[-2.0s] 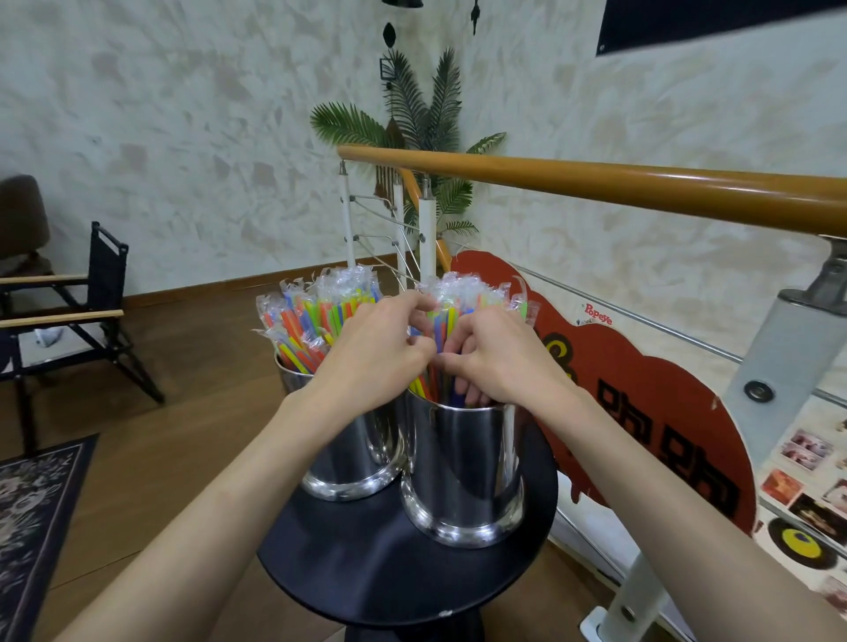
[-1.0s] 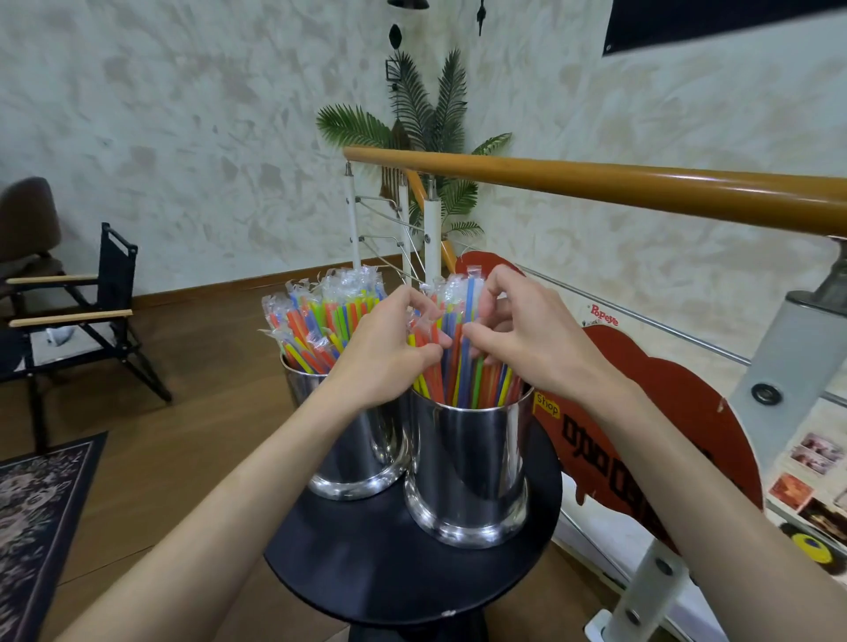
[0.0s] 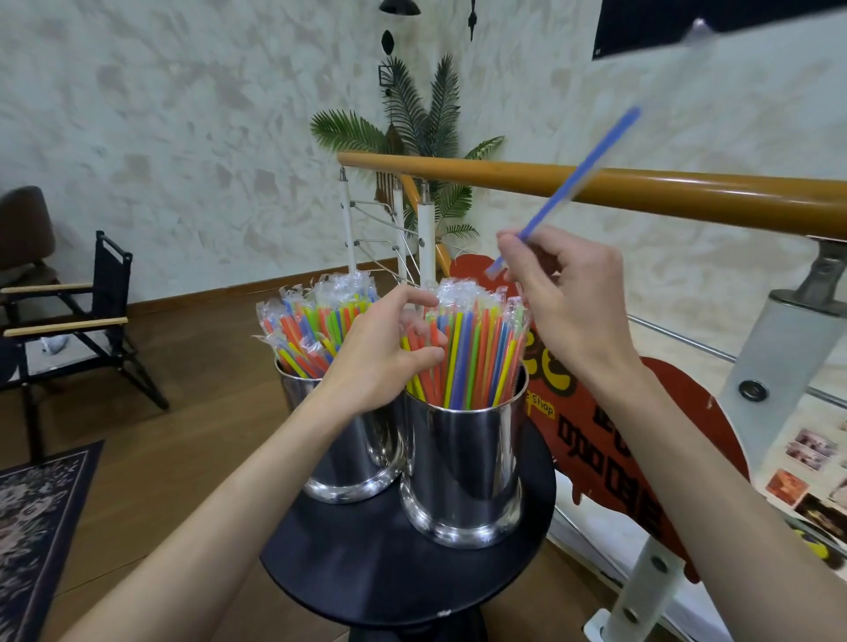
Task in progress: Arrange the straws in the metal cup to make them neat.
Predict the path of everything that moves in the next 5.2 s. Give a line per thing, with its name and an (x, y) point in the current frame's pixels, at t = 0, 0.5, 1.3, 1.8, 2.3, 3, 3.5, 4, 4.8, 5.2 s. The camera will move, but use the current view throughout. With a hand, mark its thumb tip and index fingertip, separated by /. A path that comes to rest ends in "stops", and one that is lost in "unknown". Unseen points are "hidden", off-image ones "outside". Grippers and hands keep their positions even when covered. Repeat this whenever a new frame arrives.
blue wrapped straw: (565, 189) (441, 326) hidden hidden hidden hidden hidden hidden hidden hidden
orange wrapped straw: hidden hidden hidden hidden hidden (464, 334) (481, 290) (447, 238) hidden hidden
left hand: (446, 349)/(440, 303) (448, 318)/(441, 277) (452, 324)/(429, 334) (440, 346)/(435, 312) (443, 337)/(439, 309) (436, 316)/(437, 295) (438, 316)/(429, 313) (459, 286)/(436, 224) (455, 319)/(427, 339) (473, 361)/(460, 342)
right hand: (507, 235)/(500, 235) (431, 390)/(431, 358) (482, 345)/(495, 338) (435, 340)/(444, 336) (446, 337)/(446, 341) (462, 307)/(475, 301) (491, 268)/(478, 230) (444, 306)/(447, 317) (506, 362)/(522, 345) (484, 344)/(514, 344)

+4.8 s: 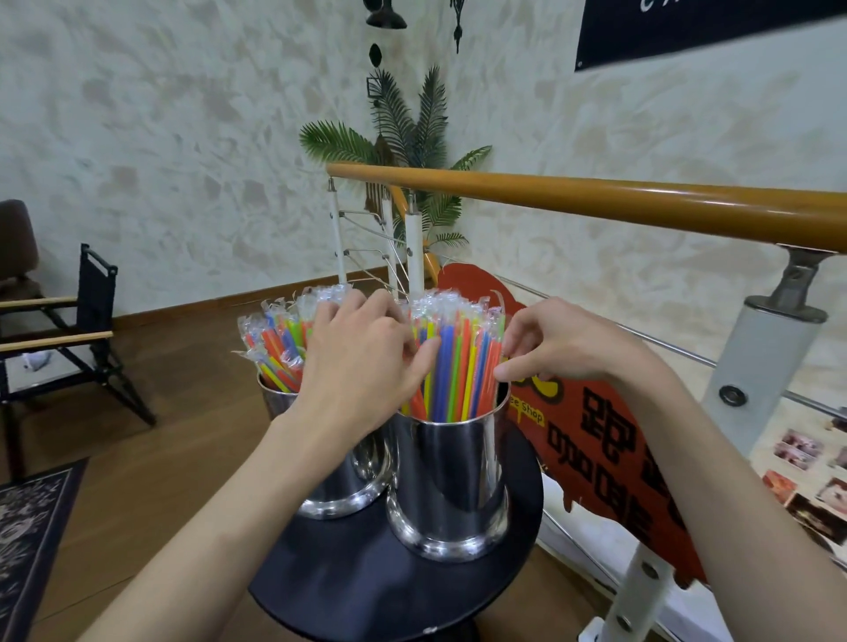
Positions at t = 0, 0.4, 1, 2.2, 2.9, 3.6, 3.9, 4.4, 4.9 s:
pair of orange wrapped straws: hidden hidden (471, 370) (468, 373) (468, 361) (451, 338) (439, 309) (485, 280) (479, 245)
left hand: (436, 331)/(410, 351) (456, 373)/(443, 354) (478, 358)/(433, 309) (456, 343)/(448, 363) (434, 347)/(425, 307) (466, 355)/(436, 374) (453, 324)/(439, 344) (437, 315)/(453, 331) (411, 327)/(434, 285)
right hand: (489, 373)/(505, 356) (467, 355)/(497, 355) (469, 337)/(472, 332) (463, 332)/(458, 314) (467, 310)/(465, 304) (452, 280)/(481, 250) (460, 324)/(428, 319) (480, 279)/(469, 255) (443, 291)/(448, 303)

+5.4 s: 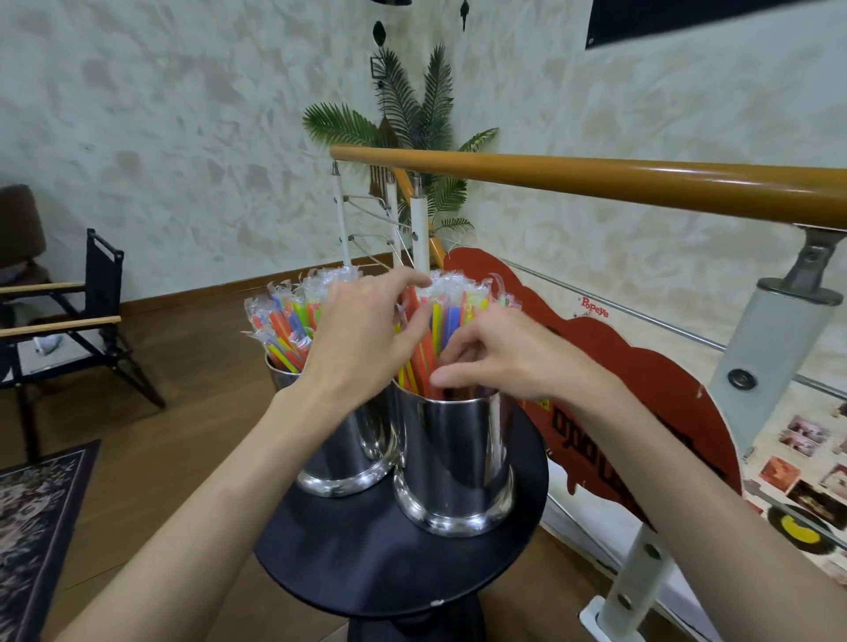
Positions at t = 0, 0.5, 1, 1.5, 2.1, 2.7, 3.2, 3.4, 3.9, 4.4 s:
bunch of green, yellow and orange straws: hidden hidden hidden hidden hidden (458, 368) (465, 333) (460, 329) (445, 285) (438, 270)
left hand: (428, 299)/(429, 277) (422, 336)/(444, 311) (459, 321)/(445, 291) (454, 332)/(444, 302) (446, 322)/(439, 306) (457, 330)/(449, 329) (469, 341)/(457, 330) (484, 350)/(454, 335) (456, 313)/(429, 341) (448, 301)/(434, 313)
right hand: (425, 379)/(447, 378) (459, 334)/(488, 314) (439, 353)/(475, 353) (437, 348)/(464, 353) (450, 345)/(469, 349) (445, 352)/(460, 353) (457, 300)/(469, 314) (450, 294)/(454, 305) (454, 258)/(462, 247) (462, 296)/(420, 282)

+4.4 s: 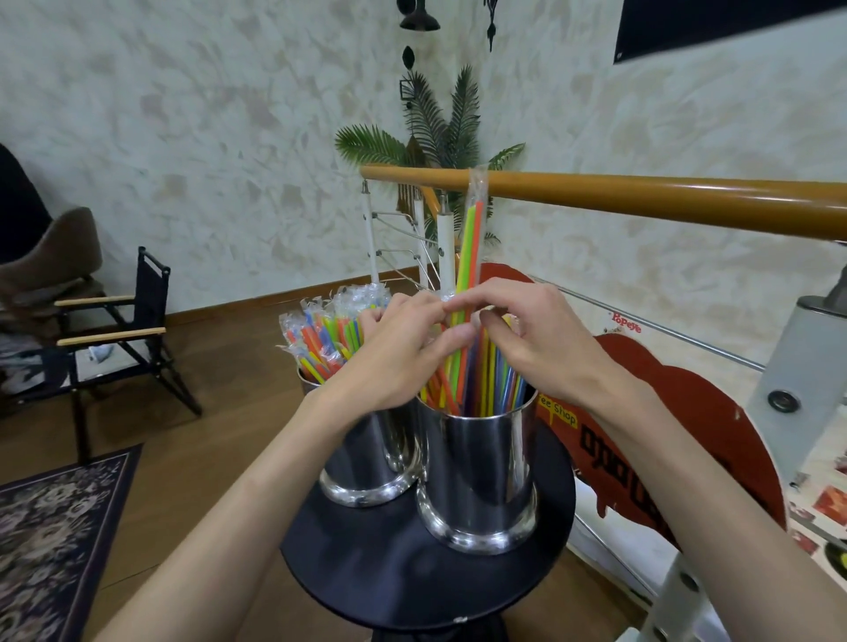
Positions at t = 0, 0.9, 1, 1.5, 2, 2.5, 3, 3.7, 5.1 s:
bunch of green, yellow and orange straws: (464, 289) (530, 231) (517, 248) (446, 377) hidden hidden hidden hidden hidden
bunch of blue and orange straws: hidden hidden hidden hidden hidden hidden (491, 373) (488, 372) (452, 338)
left hand: (473, 319)/(460, 330) (455, 309)/(461, 281) (459, 300)/(455, 263) (454, 322)/(460, 311) (491, 373)/(470, 358) (502, 370)/(479, 355) (520, 376)/(484, 368) (502, 367)/(488, 363) (472, 339)/(450, 293)
right hand: (487, 314)/(446, 300) (492, 257)/(493, 252) (483, 267)/(489, 273) (452, 388)/(467, 373) (494, 371)/(531, 363) (500, 367)/(524, 353) (483, 362)/(493, 357) (491, 362)/(494, 348) (493, 354)/(491, 352)

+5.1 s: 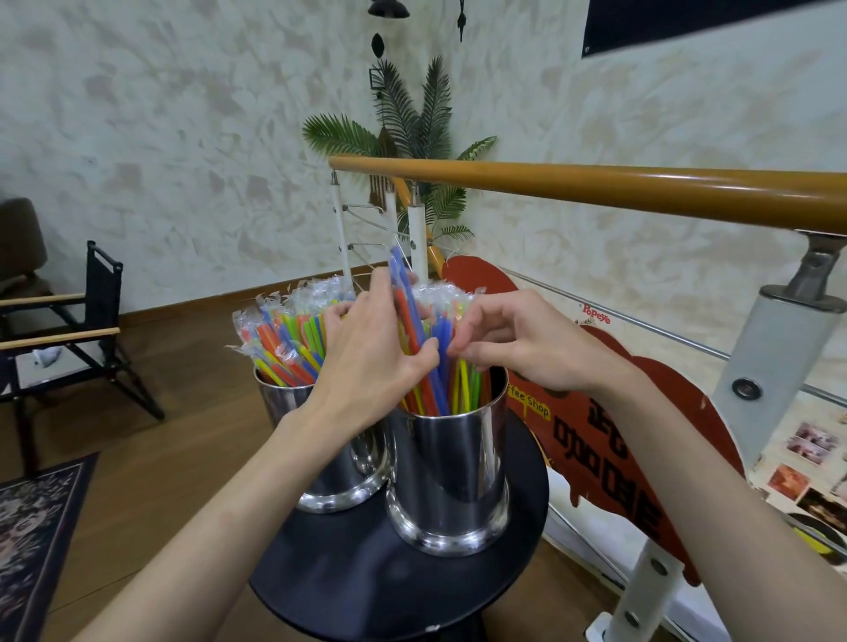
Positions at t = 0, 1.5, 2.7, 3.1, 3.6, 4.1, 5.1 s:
bunch of blue and orange straws: (420, 334) (440, 369) (440, 369) (440, 369) hidden hidden hidden
left hand: (440, 334)/(416, 286) (400, 296)/(411, 279) (438, 322)/(431, 297) (426, 330)/(418, 266) (465, 330)/(439, 280) (460, 334)/(438, 293) (450, 342)/(452, 309)
right hand: (462, 349)/(460, 347) (489, 290)/(501, 271) (453, 359)/(484, 360) (466, 326)/(482, 329) (458, 342)/(480, 337) (448, 345)/(471, 337) (452, 353)/(467, 338)

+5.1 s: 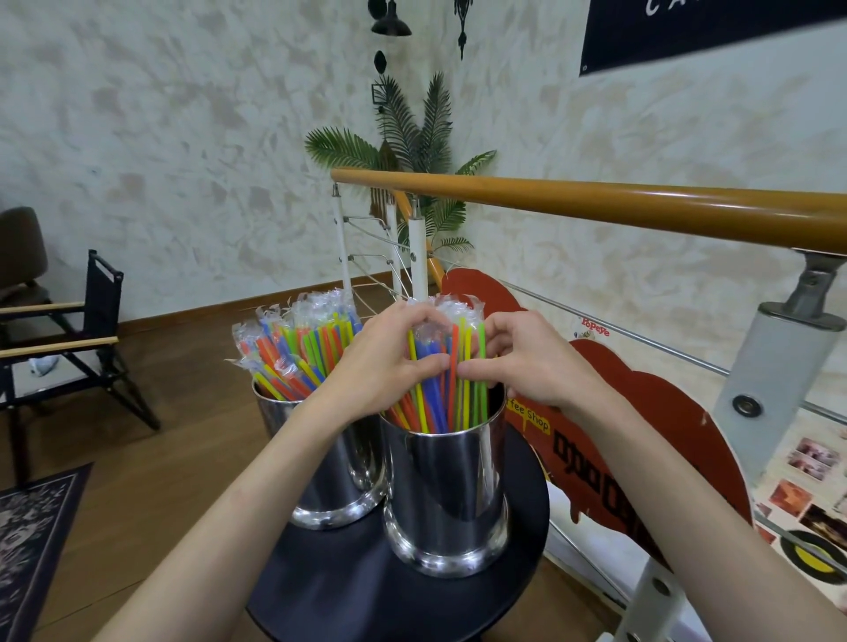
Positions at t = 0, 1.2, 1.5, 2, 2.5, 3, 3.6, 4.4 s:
bunch of orange, yellow and green straws: (466, 381) (469, 380) (475, 368) (471, 361) (466, 320) (437, 295) (425, 280) (472, 210)
left hand: (450, 356)/(452, 324) (457, 356)/(448, 324) (450, 358)/(452, 302) (442, 344)/(434, 323) (490, 346)/(456, 354) (456, 303)/(446, 331) (453, 261)/(460, 283) (416, 300)/(418, 303)
right hand: (453, 367)/(467, 352) (449, 367)/(455, 362) (456, 342)/(458, 337) (459, 338)/(450, 327) (449, 281)/(455, 273) (467, 280)/(464, 272) (439, 300)/(404, 231) (462, 239)/(466, 228)

